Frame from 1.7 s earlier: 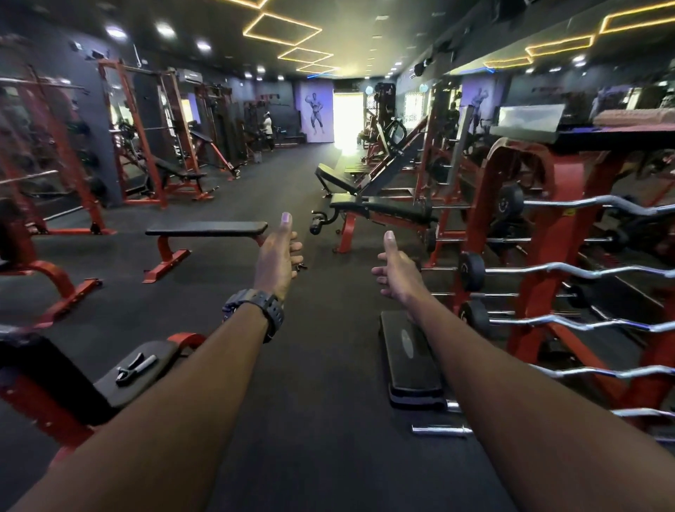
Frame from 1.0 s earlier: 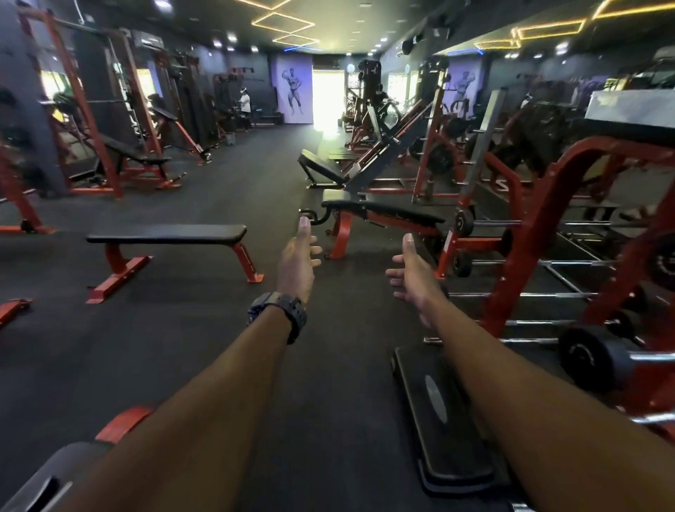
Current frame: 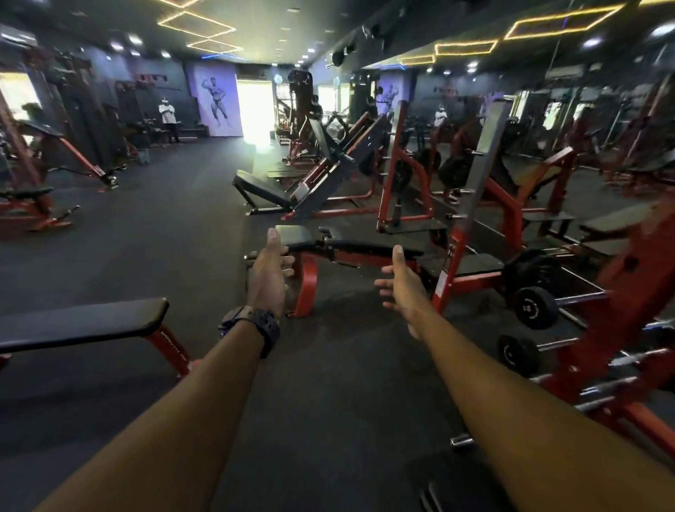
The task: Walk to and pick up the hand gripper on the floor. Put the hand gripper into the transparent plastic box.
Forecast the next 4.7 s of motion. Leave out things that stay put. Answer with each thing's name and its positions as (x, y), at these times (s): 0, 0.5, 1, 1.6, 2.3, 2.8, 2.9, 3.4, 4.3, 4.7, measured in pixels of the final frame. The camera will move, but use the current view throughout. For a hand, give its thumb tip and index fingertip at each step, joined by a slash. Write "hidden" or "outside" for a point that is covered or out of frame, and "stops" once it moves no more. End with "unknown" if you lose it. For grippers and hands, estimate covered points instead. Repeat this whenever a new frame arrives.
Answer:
black hand gripper: (240, 359) (240, 359) (240, 359) (240, 359) (240, 359) (236, 359) (237, 356) (236, 263) (348, 123) (460, 141)
left hand: (270, 232)/(294, 249) (246, 200)/(262, 214) (216, 213)/(228, 226) (202, 237)/(212, 250) (207, 308)/(215, 317) (211, 329)/(217, 336) (210, 325)/(217, 331) (209, 242)/(216, 248) (319, 106)/(335, 120) (421, 92)/(436, 112)
right hand: (397, 247)/(378, 269) (333, 213)/(324, 230) (278, 218)/(275, 233) (242, 249)/(244, 264) (230, 332)/(238, 336) (231, 364)/(246, 354) (230, 358)/(244, 354) (234, 265)/(235, 269) (349, 123)/(349, 130) (452, 134)/(458, 144)

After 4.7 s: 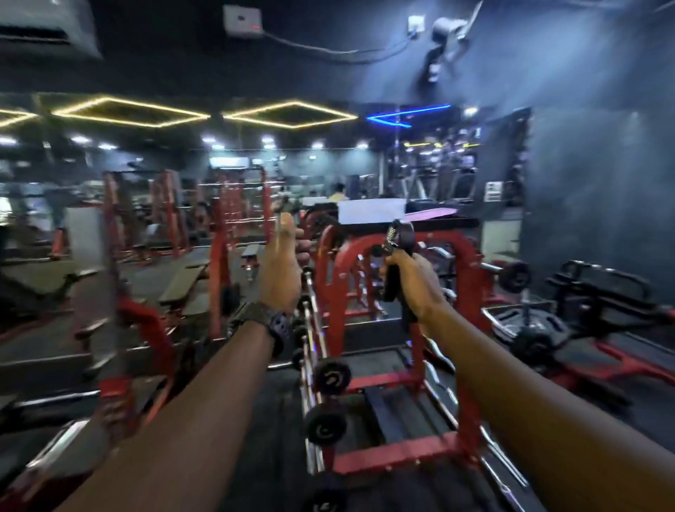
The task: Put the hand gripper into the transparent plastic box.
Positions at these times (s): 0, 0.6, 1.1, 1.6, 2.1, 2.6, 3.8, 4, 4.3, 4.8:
black hand gripper: (398, 262) (466, 253) (443, 261) (446, 211) (399, 174) (374, 181) (376, 201) stops
left hand: (291, 214)/(315, 236) (348, 201)/(364, 219) (372, 221)/(380, 242) (396, 184)/(397, 194) (377, 164)/(366, 169) (362, 152)/(354, 164) (358, 161)/(358, 174) (377, 150)/(375, 161) (394, 149)/(390, 159) (409, 157)/(404, 169)
right hand: (392, 257)/(388, 265) (453, 247)/(448, 258) (439, 252)/(435, 262) (436, 202)/(431, 215) (391, 167)/(391, 183) (359, 181)/(371, 192) (361, 185)/(368, 194) (398, 150)/(397, 165) (418, 151)/(413, 165) (419, 170)/(414, 183)

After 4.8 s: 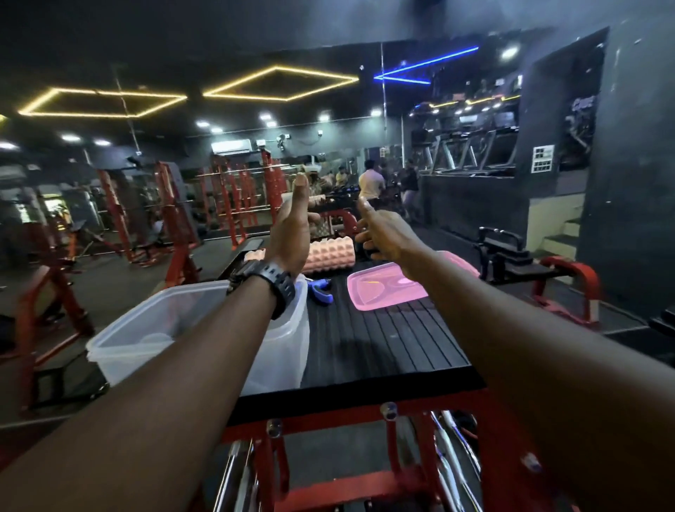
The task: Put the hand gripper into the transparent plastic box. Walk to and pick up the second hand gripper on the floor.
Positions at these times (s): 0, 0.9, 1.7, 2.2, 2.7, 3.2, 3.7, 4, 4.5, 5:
blue hand gripper: (319, 289) (305, 285) (304, 221) (241, 303) (263, 342) (255, 358) (255, 358) (255, 358) hidden hidden
left hand: (301, 177)/(317, 200) (276, 187)/(290, 208) (209, 174)/(243, 195) (162, 186)/(216, 198) (150, 194)/(207, 209) (152, 194)/(206, 207) (146, 151)/(206, 175) (226, 128)/(286, 164) outside unknown
right hand: (358, 198)/(353, 230) (318, 293)/(320, 287) (309, 222)/(327, 220) (238, 304)/(259, 296) (262, 328)/(279, 332) (249, 246)/(268, 249) (272, 126)/(271, 163) (346, 104)/(328, 156) unknown

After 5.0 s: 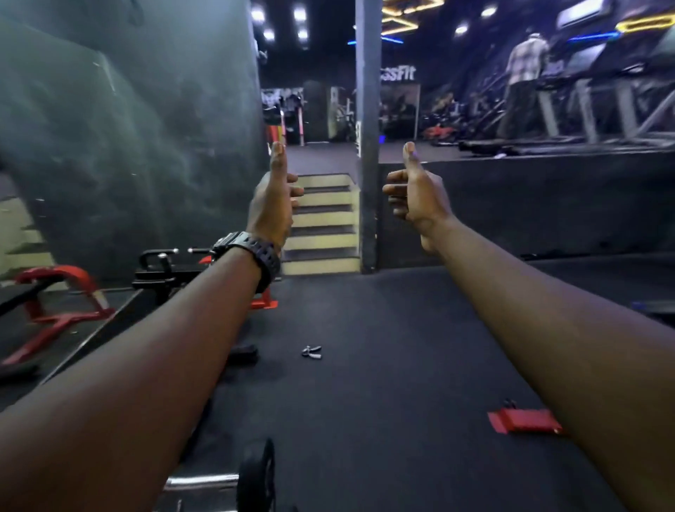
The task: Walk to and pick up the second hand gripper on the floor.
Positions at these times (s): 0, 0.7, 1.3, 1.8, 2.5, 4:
left hand: (277, 150)/(304, 178) (340, 315)/(358, 336) (377, 324)/(392, 342) (396, 300)/(406, 314) (357, 265)/(364, 274) (299, 327)/(304, 333)
right hand: (406, 148)/(388, 183) (454, 367)/(440, 394) (478, 363)/(461, 385) (464, 320)/(454, 337) (405, 270)/(402, 282) (313, 347)/(317, 345)

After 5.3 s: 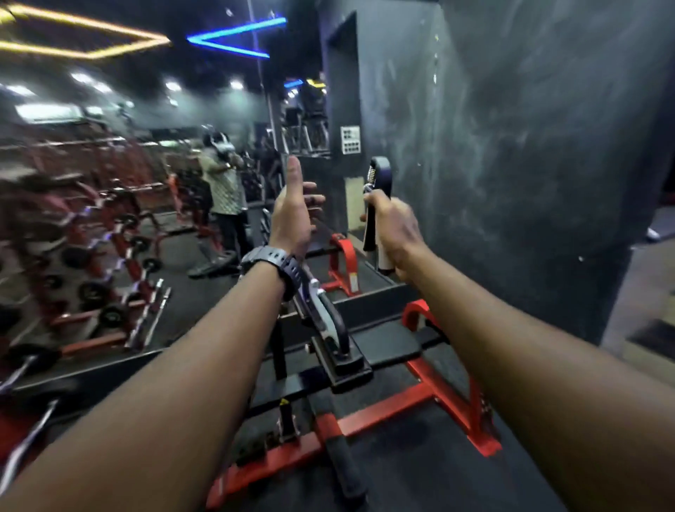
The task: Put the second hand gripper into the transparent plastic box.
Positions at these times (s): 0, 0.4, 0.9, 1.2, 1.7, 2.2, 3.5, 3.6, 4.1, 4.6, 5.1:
silver and black hand gripper: (378, 211) (197, 163) hidden hidden hidden hidden hidden hidden hidden hidden outside
left hand: (292, 162)/(322, 190) outside/(106, 134) unknown
right hand: (365, 194)/(358, 215) (177, 137)/(180, 171) unknown

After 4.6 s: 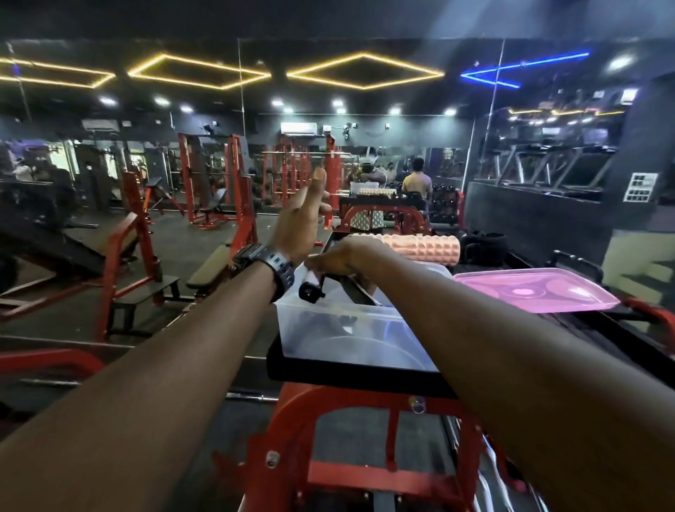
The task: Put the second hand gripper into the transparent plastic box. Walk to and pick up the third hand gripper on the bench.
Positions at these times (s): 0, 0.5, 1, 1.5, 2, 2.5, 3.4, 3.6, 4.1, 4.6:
silver and black hand gripper: (332, 274) (334, 298) (342, 299) (342, 299) (342, 299) hidden hidden hidden hidden hidden
left hand: (330, 169)/(335, 197) (315, 182)/(331, 204) (345, 159)/(358, 177) (368, 142)/(376, 161) (356, 138)/(372, 166) outside/(93, 156) unknown
right hand: (301, 259)/(327, 266) (305, 302)/(322, 307) (413, 157)/(394, 186) (449, 135)/(417, 169) (443, 132)/(412, 170) (151, 97)/(132, 154) unknown

